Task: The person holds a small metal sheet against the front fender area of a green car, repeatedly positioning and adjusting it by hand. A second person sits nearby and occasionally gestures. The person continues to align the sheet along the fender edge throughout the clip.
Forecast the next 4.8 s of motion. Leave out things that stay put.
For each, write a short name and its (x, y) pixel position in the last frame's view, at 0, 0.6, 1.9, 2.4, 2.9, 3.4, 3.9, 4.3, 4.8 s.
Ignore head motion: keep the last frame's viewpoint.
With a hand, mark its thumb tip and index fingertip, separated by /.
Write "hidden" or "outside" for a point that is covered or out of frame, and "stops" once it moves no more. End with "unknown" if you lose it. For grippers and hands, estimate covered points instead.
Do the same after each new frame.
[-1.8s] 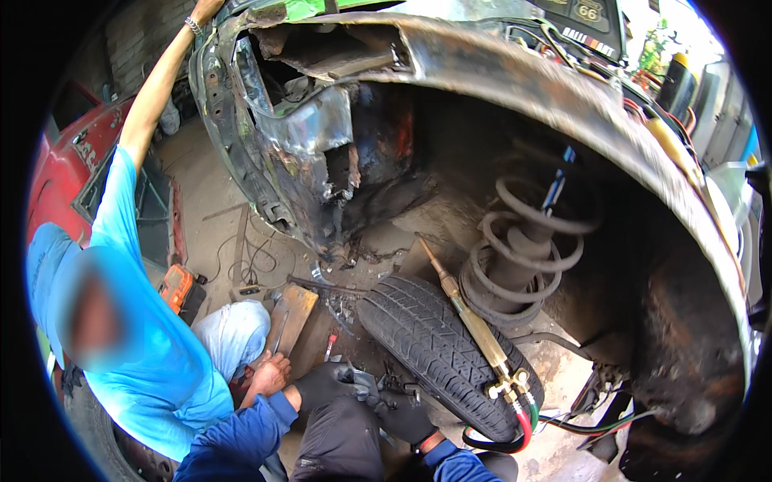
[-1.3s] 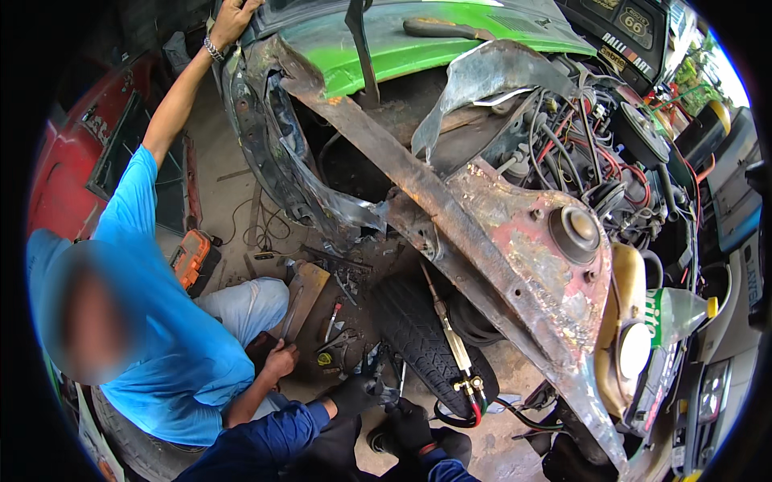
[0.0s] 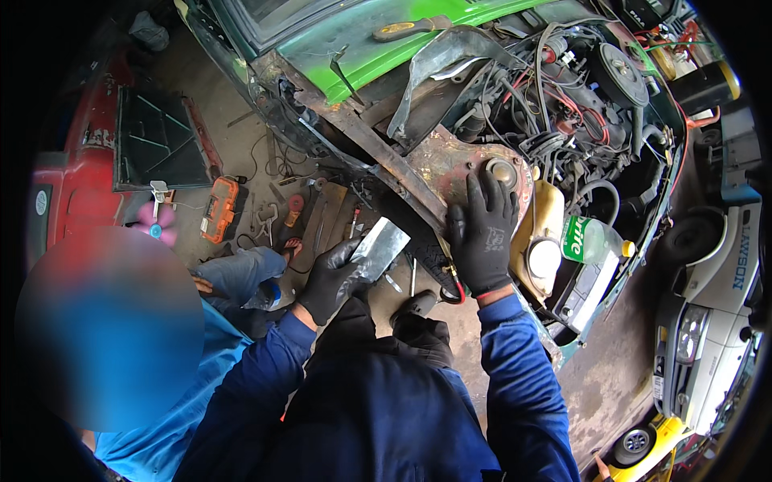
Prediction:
small shiny metal sheet: (379, 249) (348, 220) (341, 173) (335, 172) (329, 172) stops
left hand: (362, 261)/(369, 244) (336, 234)/(343, 219) (326, 181)/(339, 165) (323, 190)/(322, 179) (297, 158)/(310, 178) (306, 163)/(317, 175) (312, 165)/(319, 170) (316, 161)/(320, 167) (317, 166)/(322, 159)
right hand: (458, 212)/(474, 175) (459, 209)/(487, 179) (464, 228)/(493, 199) (461, 232)/(491, 205) (462, 229)/(491, 200) (462, 225)/(491, 195) (463, 225)/(491, 193) (463, 223)/(490, 190) (458, 217)/(487, 185)

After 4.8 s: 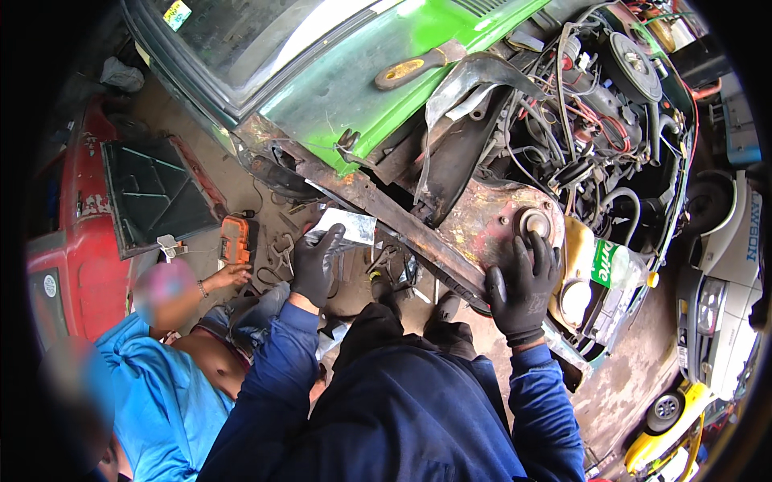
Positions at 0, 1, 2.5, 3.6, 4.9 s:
small shiny metal sheet: (346, 228) (407, 321) (449, 340) (451, 338) (432, 369)
left hand: (336, 229)/(339, 217) (403, 326)/(407, 317) (434, 339)/(438, 333) (431, 346)/(433, 338) (415, 391)/(419, 388)
right hand: (492, 272)/(518, 238) (488, 262)/(509, 231) (470, 356)/(463, 332) (468, 351)/(460, 338) (448, 375)/(452, 372)

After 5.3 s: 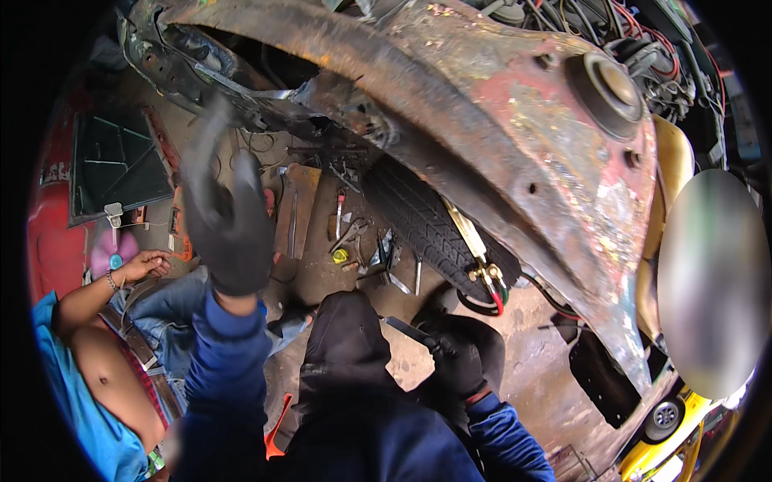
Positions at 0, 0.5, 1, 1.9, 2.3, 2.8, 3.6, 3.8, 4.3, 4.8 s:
small shiny metal sheet: (407, 330) (376, 272) (395, 254) (308, 156) (291, 119) (300, 116) (300, 116) (303, 140) (374, 203) (389, 200)
left hand: (235, 161)/(221, 124) (220, 68)/(213, 30) (119, 343)/(83, 292) (300, 176)/(297, 169) (291, 135)/(281, 123) (299, 132)/(292, 130) (291, 136)/(290, 129) (291, 161)/(298, 155) (368, 218)/(373, 212) (377, 216)/(385, 207)
right hand: (432, 346)/(424, 337) (407, 291)/(402, 278) (425, 275)/(425, 264) (394, 238)/(407, 204) (390, 245)/(398, 215) (389, 248)/(397, 218) (389, 248)/(399, 220) (390, 247)/(398, 218) (389, 237)/(392, 212) (413, 230)/(412, 213)

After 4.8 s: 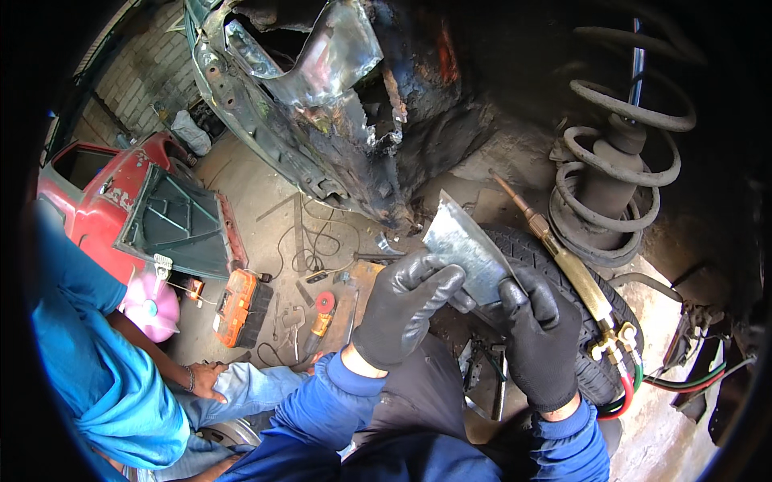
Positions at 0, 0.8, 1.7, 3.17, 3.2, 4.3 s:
small shiny metal sheet: (468, 251) (370, 98) (368, 94) (378, 104) (378, 104) (373, 96)
left hand: (453, 273)/(464, 267) (351, 123)/(339, 113) (350, 123)/(337, 114) (355, 129)/(342, 131) (355, 129)/(342, 132) (354, 123)/(339, 119)
right hand: (506, 291)/(501, 271) (479, 300)/(494, 260) (473, 305)/(488, 259) (474, 306)/(486, 261) (473, 307)/(486, 261) (469, 307)/(477, 261)

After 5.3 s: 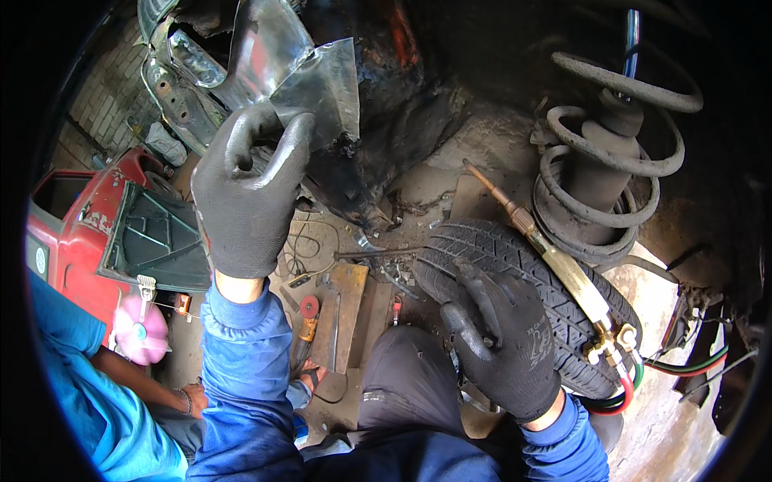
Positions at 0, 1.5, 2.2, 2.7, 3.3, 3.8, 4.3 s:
small shiny metal sheet: (321, 92) (328, 114) (319, 118) (322, 105) (321, 92) (331, 85) (353, 72)
left hand: (297, 128)/(285, 121) (312, 114)/(284, 128) (311, 118)/(278, 133) (322, 117)/(302, 113) (312, 121)/(306, 97) (319, 113)/(309, 89) (322, 111)/(304, 129)
right hand: (449, 317)/(460, 264) (327, 97)/(379, 107) (319, 101)/(360, 84) (334, 98)/(391, 89) (348, 103)/(394, 92) (350, 89)/(403, 95) (361, 92)/(405, 86)

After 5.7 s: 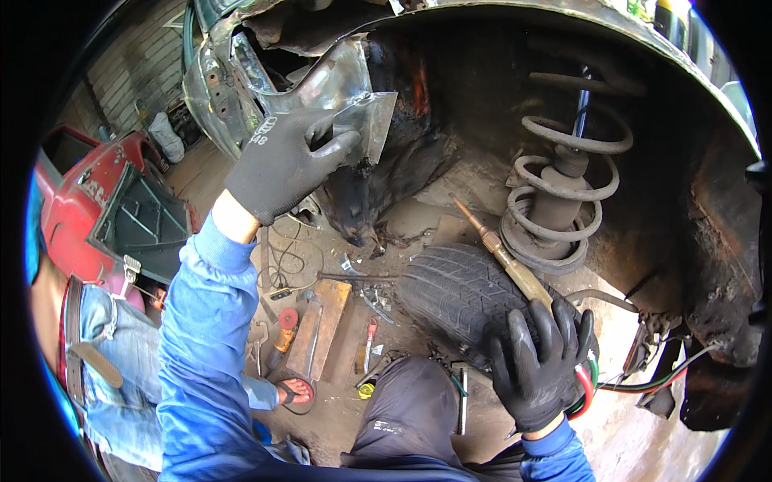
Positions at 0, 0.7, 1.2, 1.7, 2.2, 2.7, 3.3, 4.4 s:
small shiny metal sheet: (365, 125) (360, 127) (355, 125) (355, 121) (371, 123) (364, 118) (353, 120) (308, 124)
left hand: (346, 144)/(332, 134) (345, 144)/(334, 133) (343, 141)/(328, 131) (349, 138)/(339, 128) (356, 140)/(343, 128) (351, 138)/(336, 129) (342, 140)/(332, 121) (297, 147)/(298, 131)
right hand: (500, 345)/(512, 317) (536, 334)/(544, 308) (536, 333)/(546, 305) (539, 330)/(548, 303) (539, 331)/(546, 302) (539, 331)/(546, 302) (538, 331)/(547, 302) (545, 325)/(552, 299)

